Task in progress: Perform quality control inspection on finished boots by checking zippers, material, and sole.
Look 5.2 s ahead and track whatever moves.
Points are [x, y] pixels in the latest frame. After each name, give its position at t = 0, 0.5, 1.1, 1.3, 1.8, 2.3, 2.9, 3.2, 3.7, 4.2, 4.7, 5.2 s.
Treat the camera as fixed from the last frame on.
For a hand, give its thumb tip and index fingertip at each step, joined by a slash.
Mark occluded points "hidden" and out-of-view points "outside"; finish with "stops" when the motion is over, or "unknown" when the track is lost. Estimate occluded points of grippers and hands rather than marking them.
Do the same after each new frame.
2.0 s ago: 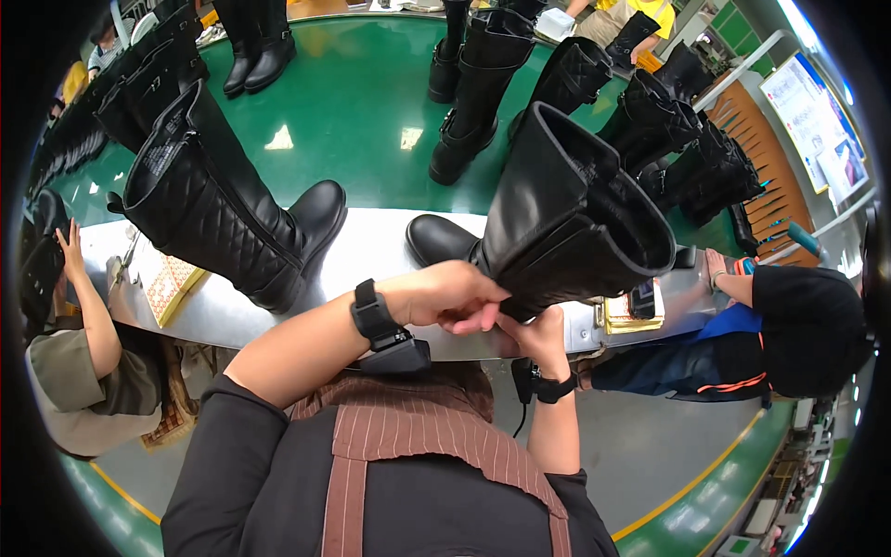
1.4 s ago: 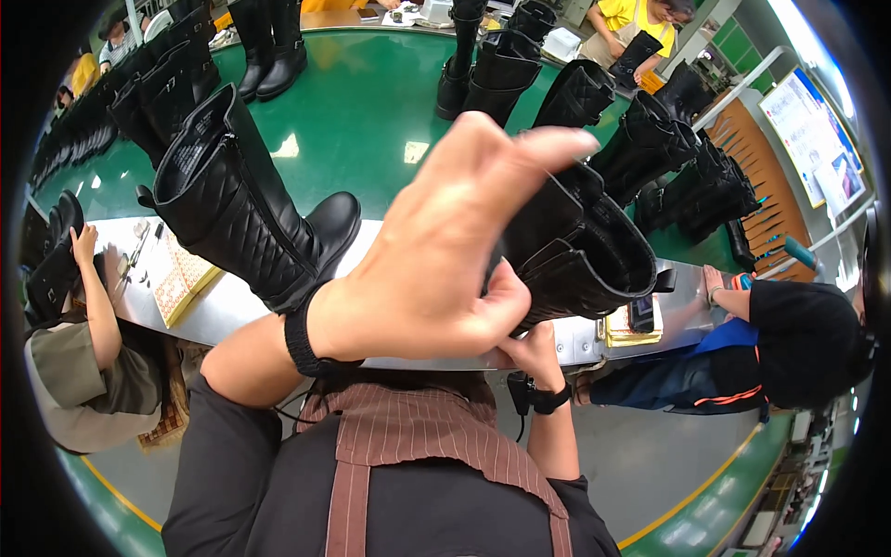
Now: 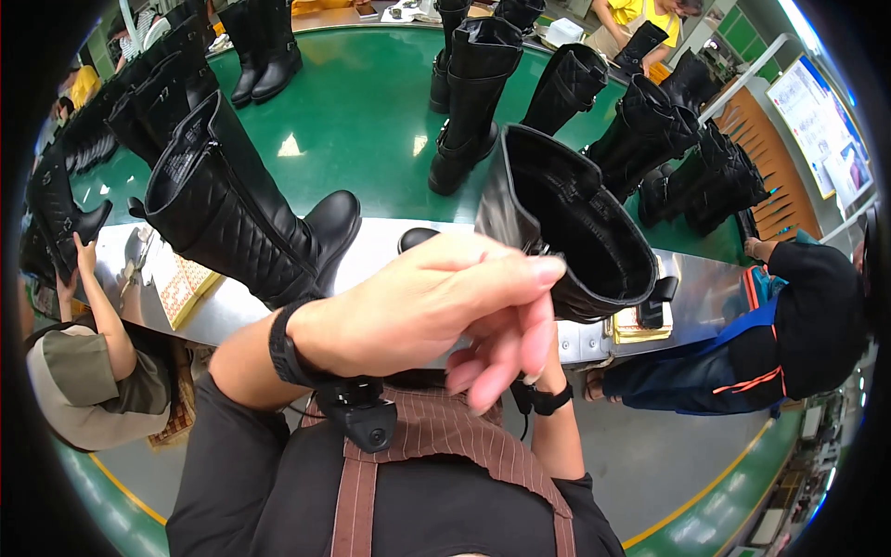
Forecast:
black quilted tall boot: [244, 216] [244, 216] [273, 231] [265, 234] [286, 239] [318, 297] [531, 310] [487, 251] [434, 203] [382, 157] [390, 171] [496, 307]
black quilted tall boot: [564, 230] [520, 246] [511, 264] [538, 275] [530, 263] [458, 311] [502, 197] [666, 209] [509, 159] [500, 164] [511, 189] [519, 382]
left hand: [542, 257]/[521, 359] [267, 333]/[241, 311] [349, 283]/[356, 256] [361, 287]/[369, 258] [355, 289]/[383, 273] [395, 306]/[395, 270] [385, 255]/[383, 224] [372, 255]/[417, 256] unknown
right hand: [481, 332]/[494, 298] [460, 334]/[471, 302] [451, 310]/[454, 280] [459, 312]/[464, 276] [496, 314]/[469, 291] [439, 309]/[450, 261] [507, 292]/[481, 280] [519, 297]/[486, 286] [531, 293]/[500, 268] [529, 290]/[497, 267] [505, 309]/[487, 271] [473, 332]/[470, 285]

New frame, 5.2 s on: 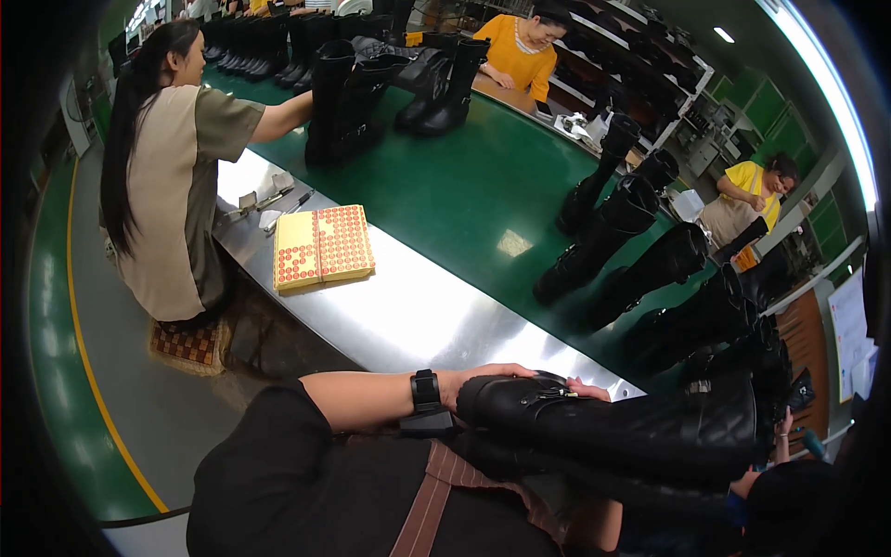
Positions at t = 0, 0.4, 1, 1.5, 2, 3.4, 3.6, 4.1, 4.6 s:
black quilted tall boot: [613, 418] [613, 364] [525, 307] [421, 185] [504, 100] [490, 108] stops
black quilted tall boot: [599, 473] [542, 432] [584, 338] [488, 201] [530, 107] [526, 122] stops
black quilted tall boot: [596, 174] [596, 174] [596, 174] [596, 174] [596, 174] [596, 174] [596, 174] [550, 116] [480, 125]
black quilted tall boot: [651, 171] [651, 171] [651, 171] [651, 171] [651, 171] [651, 171] [651, 171] [582, 129] [521, 157]
left hand: [527, 375]/[541, 393] [532, 412]/[546, 397] [527, 399]/[520, 343] [464, 247]/[455, 230] [522, 140]/[505, 123] [518, 227]/[519, 212] [564, 188]/[573, 168] [576, 153]/[556, 157] [520, 137]/[495, 137]
right hand: [563, 431]/[576, 396] [574, 402]/[595, 383] [490, 438]/[534, 390] [529, 417]/[540, 401] [540, 426]/[545, 421] stops

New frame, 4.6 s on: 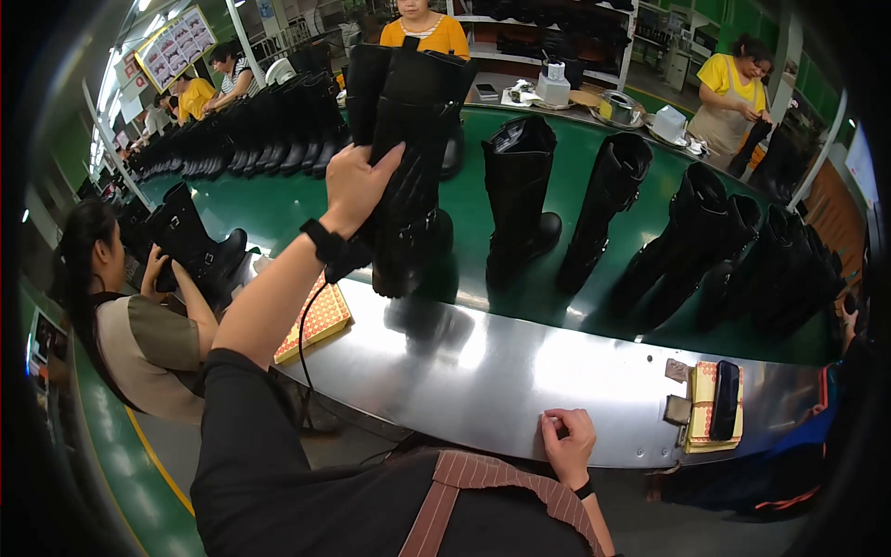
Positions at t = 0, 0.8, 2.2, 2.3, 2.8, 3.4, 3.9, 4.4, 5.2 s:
black quilted tall boot: [373, 153] [518, 332] [452, 356] [471, 370] [484, 353] [478, 371] [464, 379] [422, 344] [406, 318]
black quilted tall boot: [415, 167] [641, 349] [683, 393] stops
left hand: [403, 149]/[387, 159] [519, 418]/[549, 391] [423, 467]/[434, 436] [420, 479]/[434, 453] [441, 409]/[461, 379] [456, 287]/[485, 215] [431, 292]/[461, 215] [363, 242]/[386, 190] [345, 296]/[363, 287]
right hand: [549, 418]/[551, 417] [565, 410]/[582, 389] [536, 471]/[586, 414] [507, 442]/[560, 391] [539, 397]/[545, 404] [539, 420]/[540, 429] [533, 434]/[528, 434] [597, 475]/[657, 457] [741, 416]/[747, 392]

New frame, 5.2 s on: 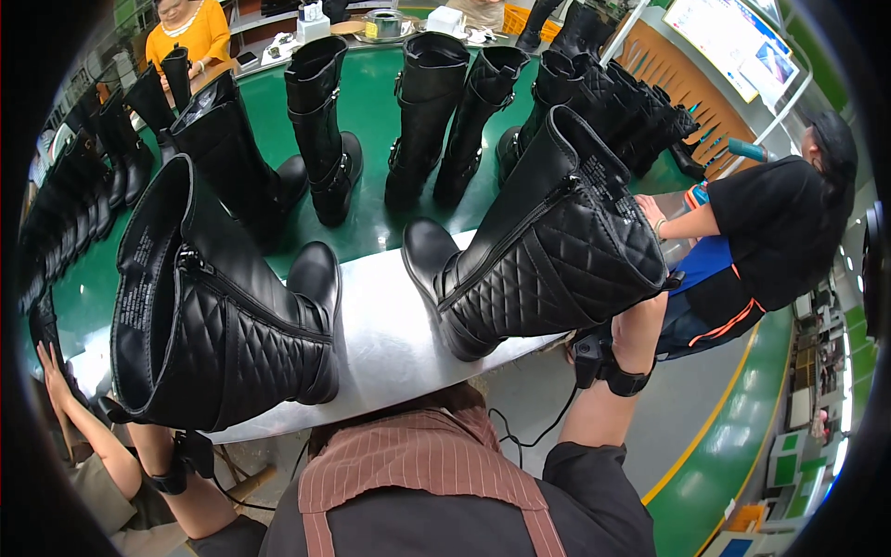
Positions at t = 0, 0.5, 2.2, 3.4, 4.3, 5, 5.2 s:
black quilted tall boot: [223, 320] [223, 320] [219, 336] [488, 353] [309, 191] [311, 209] [317, 233]
black quilted tall boot: [543, 251] [543, 251] [476, 283] [440, 205] [450, 184] [437, 177] [433, 192]
left hand: [165, 335]/[178, 315] [287, 414]/[294, 414] [281, 399]/[307, 376] [335, 350]/[291, 279] [273, 332]/[317, 309] [276, 326]/[317, 302] [273, 325]/[315, 300]
right hand: [627, 253]/[621, 229] [504, 367]/[506, 314] [483, 347]/[446, 336] [441, 306]/[436, 267] [483, 311]/[442, 303] [483, 303]/[447, 292] [484, 302]/[447, 292]

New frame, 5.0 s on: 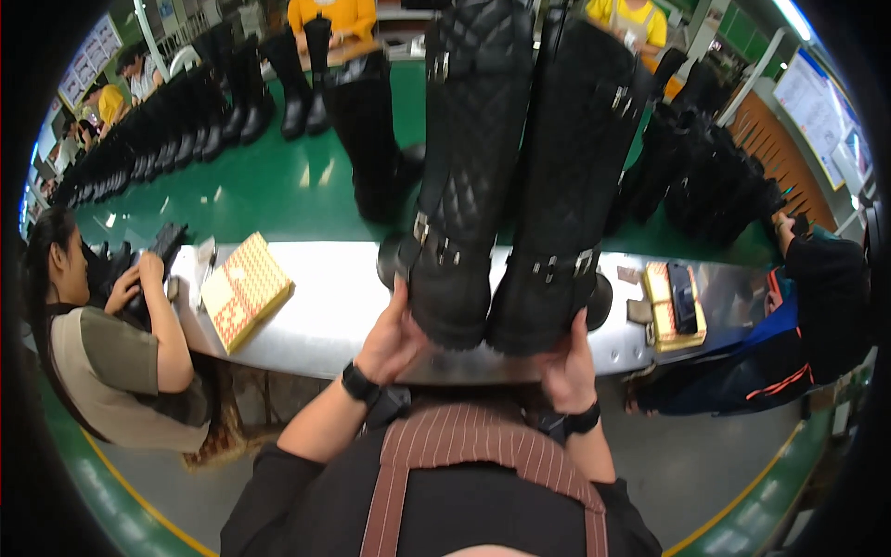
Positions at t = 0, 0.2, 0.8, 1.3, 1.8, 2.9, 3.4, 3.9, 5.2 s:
black quilted tall boot: [459, 188] [460, 207] [457, 211] [550, 239] [577, 280] [604, 238] [599, 233] [587, 257] [480, 242]
black quilted tall boot: [568, 195] [561, 207] [560, 211] [636, 258] [642, 308] [632, 282] [630, 270] [627, 286] [556, 238]
black buckled tall boot: [370, 136] [370, 136] [370, 136] [370, 136] [370, 136] [393, 104] [300, 110] [248, 132] [250, 148]
black buckled tall boot: [450, 126] [450, 126] [450, 126] [450, 126] [450, 126] [438, 120] [339, 108] [288, 137] [271, 145]
left hand: [398, 277]/[437, 270] [396, 275]/[436, 268] [395, 274]/[440, 267] [435, 269]/[478, 267] [486, 288]/[513, 308] [437, 185]/[411, 149] [336, 134]/[323, 137] [297, 176]/[264, 168] [461, 345]/[429, 260]
right hand: [584, 311]/[553, 296] [585, 310]/[554, 295] [584, 309]/[551, 293] [541, 342]/[568, 287] [562, 337]/[568, 300] [568, 328]/[587, 300] [572, 325]/[596, 296] [569, 319]/[583, 293] [535, 317]/[566, 278]

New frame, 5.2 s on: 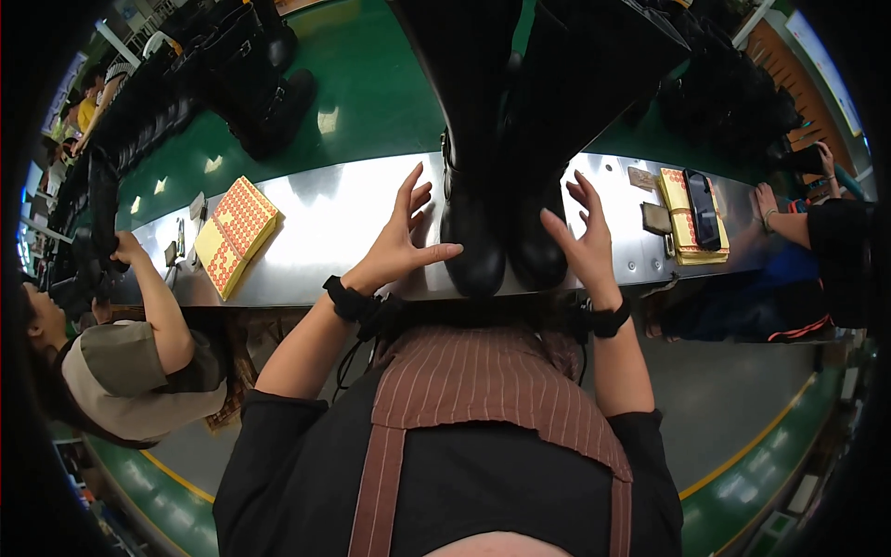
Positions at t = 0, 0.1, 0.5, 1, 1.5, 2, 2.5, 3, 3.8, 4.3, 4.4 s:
black quilted tall boot: [471, 139] [471, 139] [466, 143] [473, 145] [460, 134] [447, 110] [338, 142] outside outside stops
black quilted tall boot: [557, 132] [557, 132] [551, 135] [551, 139] [543, 138] [527, 116] [413, 110] outside outside stops
black buckled tall boot: [514, 30] [514, 30] [514, 30] [514, 30] [514, 30] [514, 30] [514, 30] [514, 30] [514, 30] [463, 20] [487, 19]
black buckled tall boot: [551, 38] [551, 38] [551, 38] [551, 38] [551, 38] [551, 38] [551, 38] [551, 38] [551, 38] [551, 38] [529, 23]
left hand: [458, 254]/[418, 167] [458, 257]/[420, 173] [467, 225]/[437, 165] [477, 238]/[444, 159] [479, 231]/[434, 162] [515, 225]/[486, 155] [405, 164]/[385, 143] outside [398, 67]/[390, 48] [484, 80]/[471, 47] [517, 61]/[488, 41]
right hand: [540, 220]/[573, 178] [541, 199]/[567, 165] [557, 208]/[559, 182] [549, 226]/[562, 190] [554, 200]/[554, 189] [495, 289]/[542, 216] [529, 269]/[536, 244] [540, 268]/[540, 261] [545, 280]/[546, 268] [540, 260]/[540, 258] [540, 258]/[540, 256]

